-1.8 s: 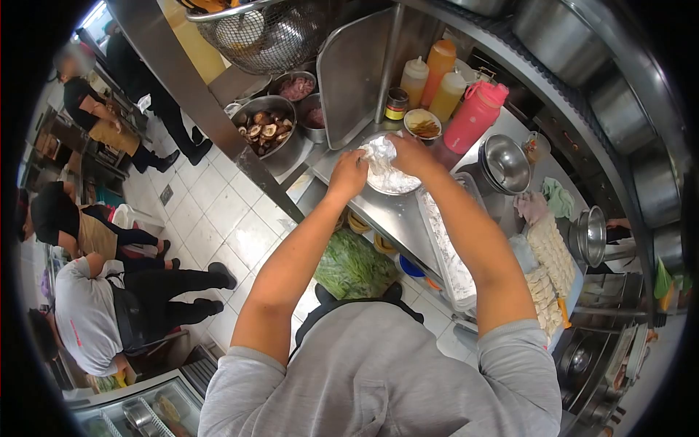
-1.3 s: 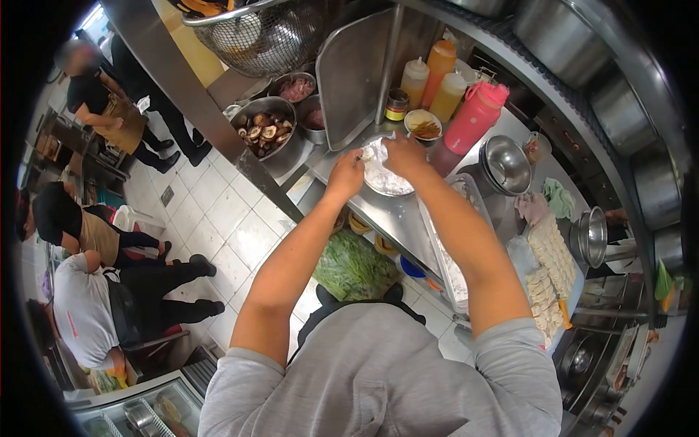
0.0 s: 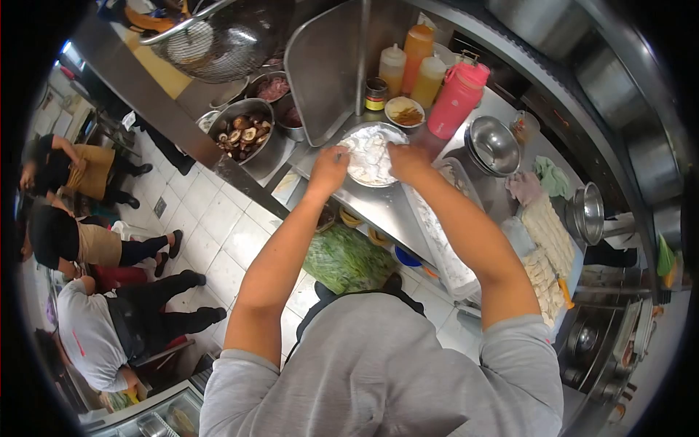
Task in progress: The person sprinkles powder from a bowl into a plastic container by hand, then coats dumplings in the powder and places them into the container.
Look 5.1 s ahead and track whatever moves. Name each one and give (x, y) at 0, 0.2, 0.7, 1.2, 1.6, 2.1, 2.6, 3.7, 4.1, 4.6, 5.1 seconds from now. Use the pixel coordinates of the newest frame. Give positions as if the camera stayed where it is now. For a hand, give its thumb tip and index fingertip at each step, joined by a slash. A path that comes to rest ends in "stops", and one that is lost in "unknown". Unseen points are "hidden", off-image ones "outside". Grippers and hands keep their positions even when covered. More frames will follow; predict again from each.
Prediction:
left hand: (346, 154)/(345, 149) (345, 159)/(342, 152) (370, 207)/(371, 198) (352, 219)/(354, 212) (339, 221)/(340, 214) (335, 223)/(336, 214) (319, 239)/(320, 231) (331, 242)/(332, 234) (332, 240)/(334, 232) (334, 244)/(335, 236) (329, 249)/(329, 240)
right hand: (393, 164)/(393, 146) (405, 154)/(408, 132) (451, 191)/(455, 168) (444, 193)/(449, 175) (449, 189)/(455, 176) (440, 167)/(441, 156) (391, 151)/(392, 132) (462, 187)/(457, 173) (456, 188)/(458, 174) (440, 164)/(439, 150) (379, 142)/(379, 126)

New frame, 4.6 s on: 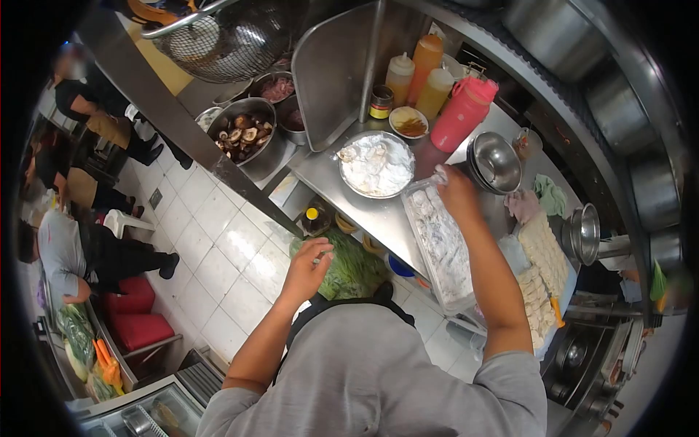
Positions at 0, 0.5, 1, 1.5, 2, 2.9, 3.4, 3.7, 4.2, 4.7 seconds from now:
left hand: (329, 254)/(331, 245) (324, 258)/(325, 250) (330, 258)/(332, 249) (326, 258)/(326, 250) (355, 256)/(357, 247) (378, 310)/(394, 280) (434, 350)/(454, 308) (329, 275)/(338, 237) (324, 307)/(321, 278) (328, 305)/(323, 279)
right hand: (441, 179)/(441, 164) (381, 152)/(382, 135) (382, 153)/(391, 139) (434, 206)/(439, 187) (427, 236)/(431, 216) (378, 169)/(383, 147) (449, 198)/(453, 185) (447, 223)/(457, 207) (434, 221)/(440, 208) (386, 161)/(384, 148)

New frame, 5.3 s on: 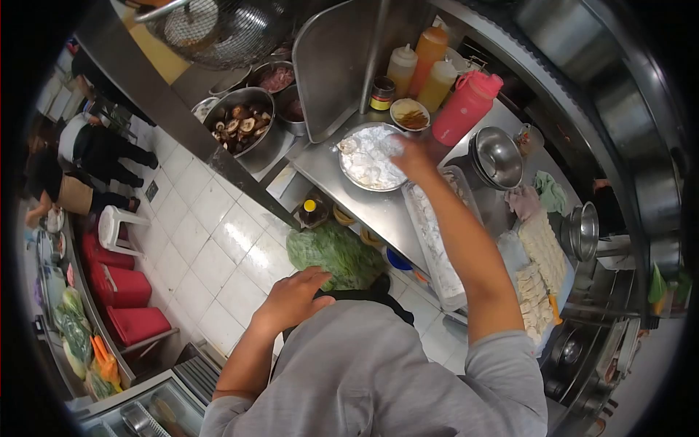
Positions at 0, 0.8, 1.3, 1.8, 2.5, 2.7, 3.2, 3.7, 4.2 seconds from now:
flour-coated dumpling piece: (351, 145) (351, 145) (351, 145) (351, 145) (441, 153) (474, 203) (454, 206) hidden hidden
left hand: (331, 298)/(327, 273) (334, 286)/(333, 262) (329, 288)/(326, 265) (325, 294)/(322, 272) (314, 299)/(308, 278) (326, 292)/(323, 270) (330, 289)/(328, 268) (321, 289)/(318, 267) (313, 297)/(308, 274)
right hand: (392, 154)/(394, 132) (451, 207)/(464, 191) (445, 208)/(453, 198) (388, 156)/(388, 138) (438, 167)/(446, 141) (465, 203)/(475, 194) (450, 211)/(462, 201) (441, 181)/(446, 170) (366, 168)/(367, 145)

